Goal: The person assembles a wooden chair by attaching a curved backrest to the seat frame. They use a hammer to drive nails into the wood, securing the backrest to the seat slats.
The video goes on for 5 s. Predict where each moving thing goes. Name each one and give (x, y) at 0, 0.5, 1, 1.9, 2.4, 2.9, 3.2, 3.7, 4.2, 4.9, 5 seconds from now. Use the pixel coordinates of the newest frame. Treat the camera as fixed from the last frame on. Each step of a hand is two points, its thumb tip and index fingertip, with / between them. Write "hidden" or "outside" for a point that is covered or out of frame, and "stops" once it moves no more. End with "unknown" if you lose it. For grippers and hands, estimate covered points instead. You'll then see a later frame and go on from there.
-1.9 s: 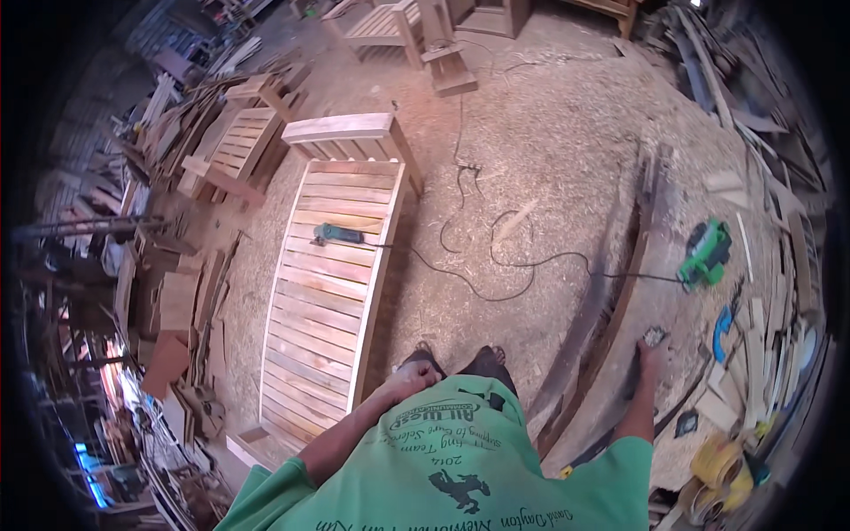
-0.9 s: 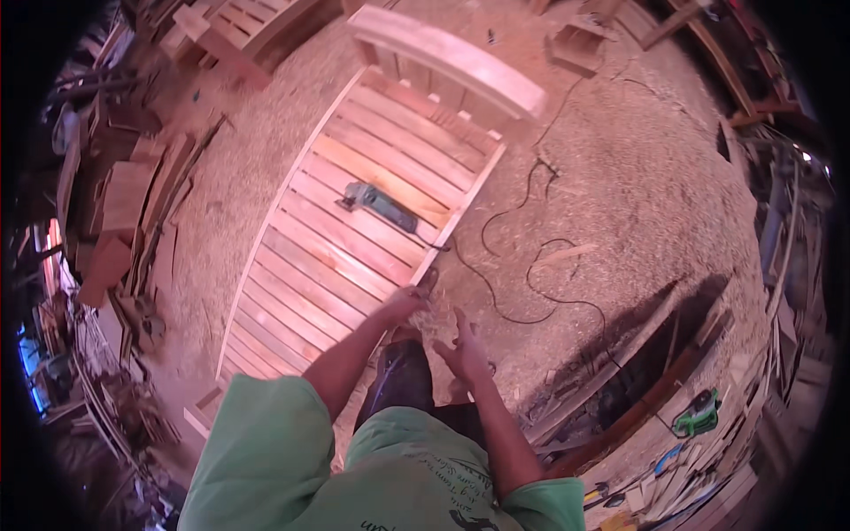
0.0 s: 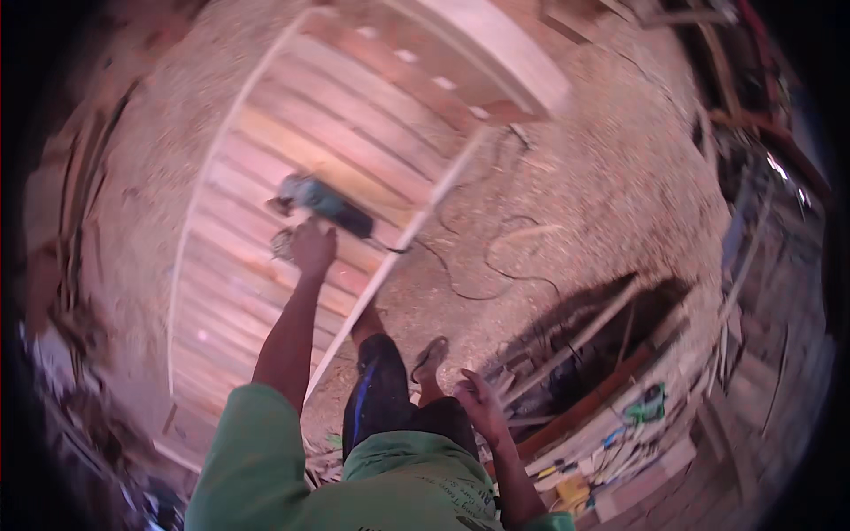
teal angle grinder: (325, 204) (328, 220) (572, 349) (659, 383) stops
left hand: (333, 226)/(315, 224) (327, 198)/(320, 215) (539, 354)/(526, 342) (635, 383)/(639, 361) (586, 312)/(579, 291) (373, 260)/(344, 257) (392, 219)/(369, 217) (419, 220)/(396, 234) (537, 249)/(509, 271) (522, 153)/(492, 173) (519, 140)/(490, 163)
right hand: (456, 392)/(463, 372) (489, 420)/(491, 410) (553, 448)/(564, 449) (557, 446)/(566, 447) (581, 432)/(590, 434) (563, 357)/(567, 351) (615, 224)/(610, 219) outside unknown

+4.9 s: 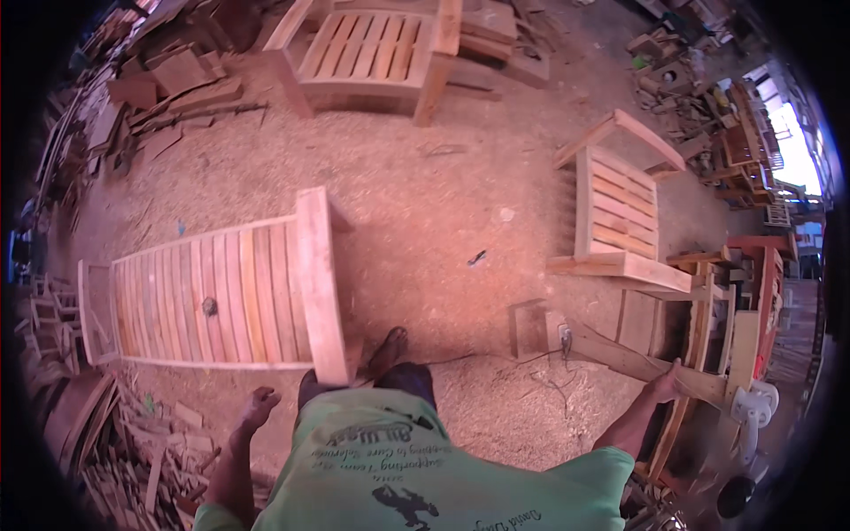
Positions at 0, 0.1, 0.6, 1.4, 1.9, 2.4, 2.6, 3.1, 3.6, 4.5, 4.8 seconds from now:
electric fan on a wooden stand: (651, 370) (656, 372) (662, 363) (670, 361) (666, 365) (669, 360) (659, 363) stops
left hand: (278, 397)/(272, 391) (282, 392)/(275, 387) (288, 410)/(282, 405) (282, 389)/(276, 382) (281, 390)/(274, 382) (268, 372)/(264, 362) (266, 368)/(264, 359) (286, 298)/(288, 283) (236, 366)/(241, 363) (205, 319)/(194, 314) (214, 303)/(215, 267)
right hand: (678, 357)/(682, 381) (683, 356)/(691, 388) (684, 348)/(693, 376) (693, 360)/(689, 369) (694, 361)/(691, 372) (686, 371)/(691, 387) (644, 394)/(659, 400) (324, 470)/(326, 467) (283, 485)/(292, 486) (227, 530)/outside (220, 522)/(215, 523)

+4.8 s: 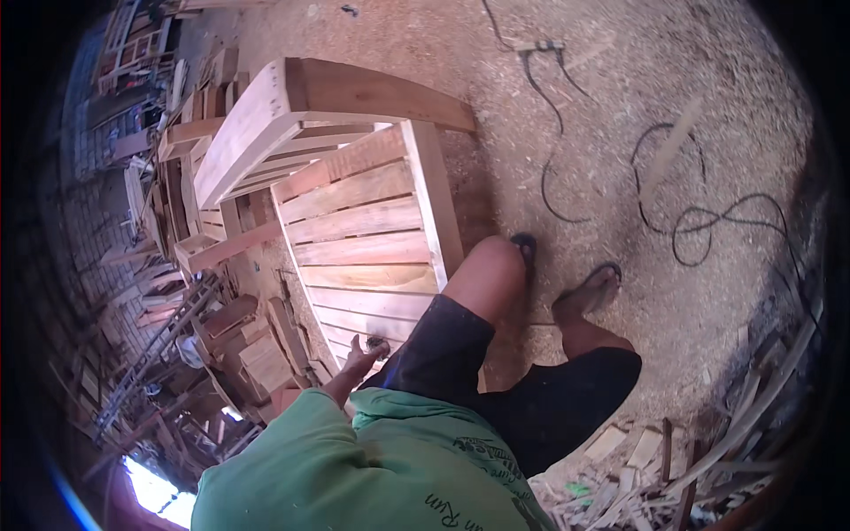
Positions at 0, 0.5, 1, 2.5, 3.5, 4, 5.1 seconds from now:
round clump of nails: (377, 346) (384, 343) (374, 345) (325, 272) (314, 284) stops
yellow and black claw hammer: hidden hidden (454, 492) (309, 423) (236, 319) (193, 306) (228, 211)
left hand: (386, 347)/(354, 333) (404, 344)/(378, 332) (384, 342)/(372, 323) (322, 268)/(323, 263) (316, 292)/(318, 288) (333, 235)/(335, 230) (401, 130)/(402, 127)
right hand: (734, 520)/(732, 524) (709, 505)/(711, 504) (596, 360)/(619, 347) (512, 349)/(527, 356) (497, 226)/(509, 227) (426, 186)/(447, 158) (433, 163)/(417, 136)

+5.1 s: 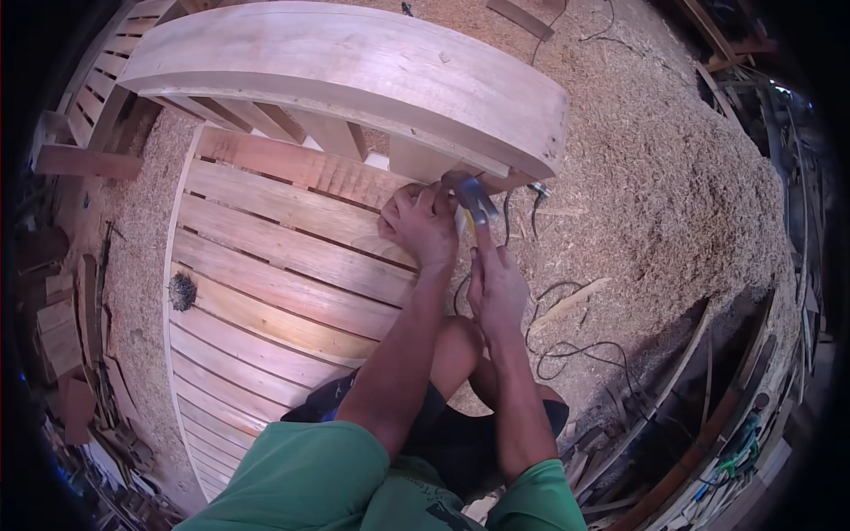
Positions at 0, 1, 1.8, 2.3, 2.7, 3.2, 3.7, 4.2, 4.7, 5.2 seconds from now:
yellow and black claw hammer: (478, 239) (504, 312) (342, 267) (291, 190) (307, 196) (384, 224) (453, 272) (451, 267) (447, 249) (444, 242)
left hand: (442, 193)/(440, 188) (330, 206)/(321, 185) (224, 124)/(216, 138) (223, 126)/(213, 142) (219, 128)/(210, 147) (222, 127)/(212, 143) (283, 199)/(282, 184) (390, 172)/(384, 158) (387, 172)/(379, 159) (382, 170)/(378, 162)
right hand: (476, 258)/(482, 226) (505, 335)/(516, 297) (359, 283)/(336, 248) (298, 204)/(287, 173) (314, 208)/(301, 178) (389, 244)/(384, 205) (469, 295)/(452, 254) (461, 281)/(450, 249) (448, 263)/(441, 230) (449, 255)/(439, 224)

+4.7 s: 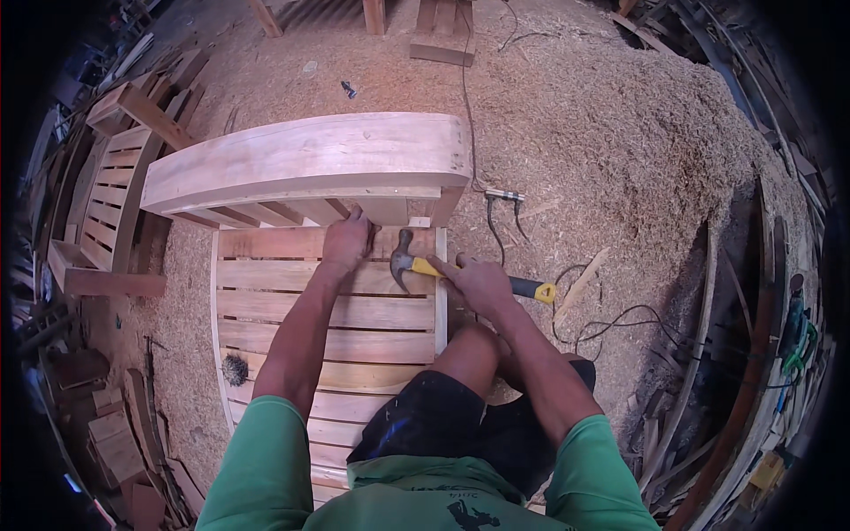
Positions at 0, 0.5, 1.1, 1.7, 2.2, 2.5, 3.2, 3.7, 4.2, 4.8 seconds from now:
yellow and black claw hammer: (440, 271) (436, 266) (434, 270) (436, 280) (448, 273) (466, 263) (469, 252) (457, 245) (449, 244) (455, 233)
left hand: (374, 228)/(365, 220) (370, 228)/(364, 223) (372, 226)/(367, 218) (384, 229)/(379, 220) (386, 227)/(379, 214) (386, 228)/(374, 216) (388, 228)/(375, 215) (386, 229)/(373, 215) (388, 227)/(377, 214) (267, 337)/(256, 330)
right hand: (445, 282)/(430, 258) (443, 275)/(427, 254) (441, 278)/(425, 256) (441, 289)/(427, 267) (457, 287)/(449, 258) (466, 286)/(466, 252) (462, 267)/(459, 242) (458, 262)/(455, 238) (457, 263)/(451, 232) (462, 251)/(455, 219)

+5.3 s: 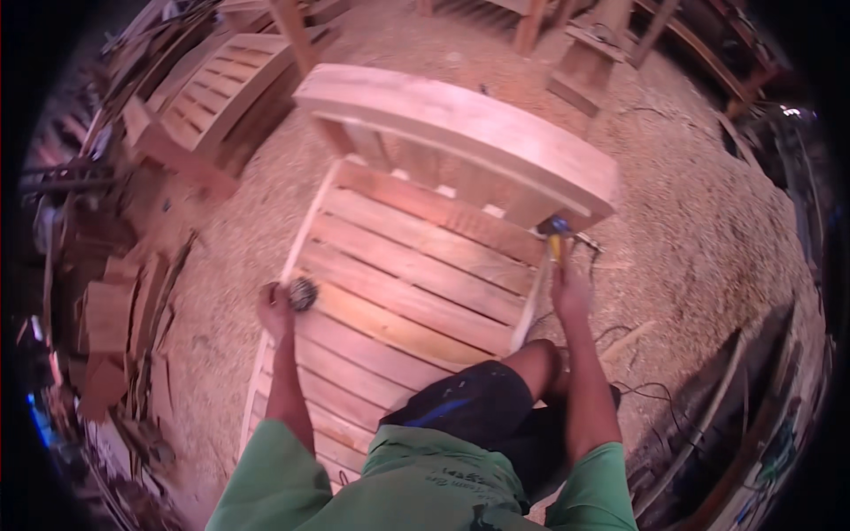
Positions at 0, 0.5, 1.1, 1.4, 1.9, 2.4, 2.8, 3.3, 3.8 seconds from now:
yellow and black claw hammer: (556, 251) (553, 258) (518, 245) (513, 234) (512, 240) (521, 275) (511, 285) (518, 237) (519, 241)
left hand: (278, 287)/(278, 285) (423, 246)/(423, 240) (490, 216)/(488, 212) (492, 216)/(488, 214) (480, 219)/(477, 213) (453, 202)/(445, 194) stops
right hand: (558, 270)/(566, 244) (553, 278)/(561, 248) (515, 277)/(526, 238) (512, 264)/(521, 228) (513, 269)/(519, 232) (525, 299)/(531, 264) (525, 309)/(519, 275) (514, 268)/(527, 230) (516, 273)/(526, 236)

